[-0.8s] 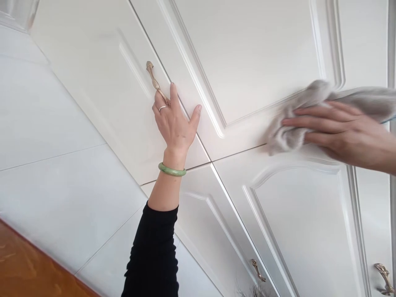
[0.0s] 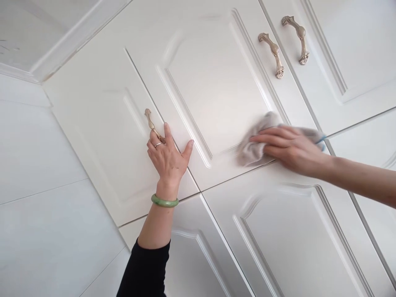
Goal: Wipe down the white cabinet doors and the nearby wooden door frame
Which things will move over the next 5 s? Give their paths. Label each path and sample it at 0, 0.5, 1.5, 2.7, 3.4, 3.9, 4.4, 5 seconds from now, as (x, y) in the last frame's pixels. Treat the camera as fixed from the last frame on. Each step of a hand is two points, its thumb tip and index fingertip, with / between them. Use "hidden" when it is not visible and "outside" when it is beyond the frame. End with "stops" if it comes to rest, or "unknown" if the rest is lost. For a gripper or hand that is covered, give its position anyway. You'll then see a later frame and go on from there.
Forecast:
gray cloth with blue trim: (269, 137) (282, 101) (187, 52) (222, 130) (205, 181) (321, 172) (238, 52) (161, 99)
left hand: (192, 141)/(165, 125) (192, 141)/(165, 126) (190, 142)/(164, 124) (171, 136)/(149, 115) unknown
right hand: (269, 151)/(260, 156) (257, 123)/(257, 112) (162, 74)/(164, 66) (203, 154)/(198, 151) (203, 192)/(202, 198) (318, 168)/(307, 170) (240, 42)/(233, 11) (168, 100)/(158, 91)

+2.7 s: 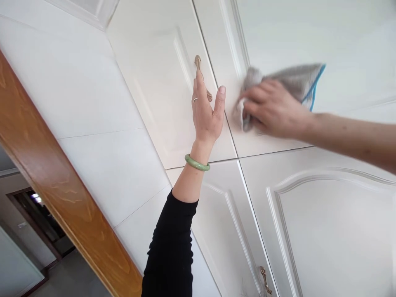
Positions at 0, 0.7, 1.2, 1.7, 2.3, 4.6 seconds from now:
gray cloth with blue trim: (283, 86) (243, 146) outside outside (213, 36) (251, 230)
right hand: (248, 116)/(242, 112) (239, 156)/(236, 162) outside outside (222, 38)/(211, 24) (255, 212)/(241, 213)

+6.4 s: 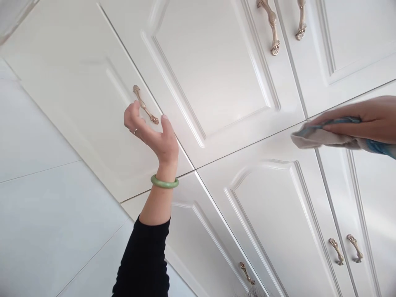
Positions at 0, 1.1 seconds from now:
gray cloth with blue trim: (334, 136) (226, 154)
left hand: (170, 116)/(146, 99) (192, 196)/(186, 181)
right hand: (313, 120)/(315, 123) (211, 155)/(210, 148)

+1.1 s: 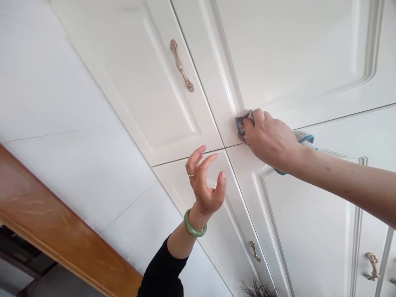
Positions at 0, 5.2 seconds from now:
gray cloth with blue trim: (263, 134) (240, 163)
left hand: (223, 171)/(219, 155) (272, 277)/(256, 276)
right hand: (245, 132)/(243, 125) (239, 177)/(224, 161)

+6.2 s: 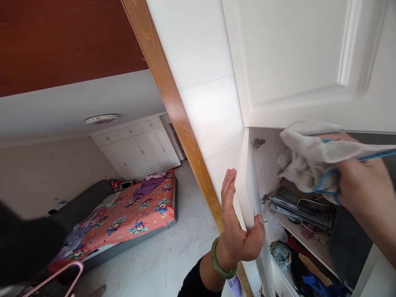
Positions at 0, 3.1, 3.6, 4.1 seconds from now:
gray cloth with blue trim: (319, 161) (215, 162) (256, 151) (252, 150)
tall white cabinet door: (252, 210) (232, 213) hidden hidden
left hand: (261, 217)/(235, 182) (205, 193)/(183, 165) unknown
right hand: (309, 152)/(292, 139) (212, 172)/(198, 174) (250, 137)/(246, 129) (248, 134)/(243, 130)

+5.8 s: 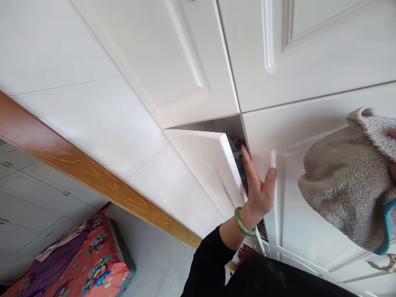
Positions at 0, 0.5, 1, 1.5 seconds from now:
gray cloth with blue trim: (350, 181) outside outside hidden
tall white cabinet door: (213, 177) (220, 166) (214, 156) (227, 149)
left hand: (276, 173)/(243, 148) (268, 166)/(245, 146) (268, 167)/(246, 144) (278, 180)/(261, 153)
right hand: (378, 158)/(384, 128) outside unknown

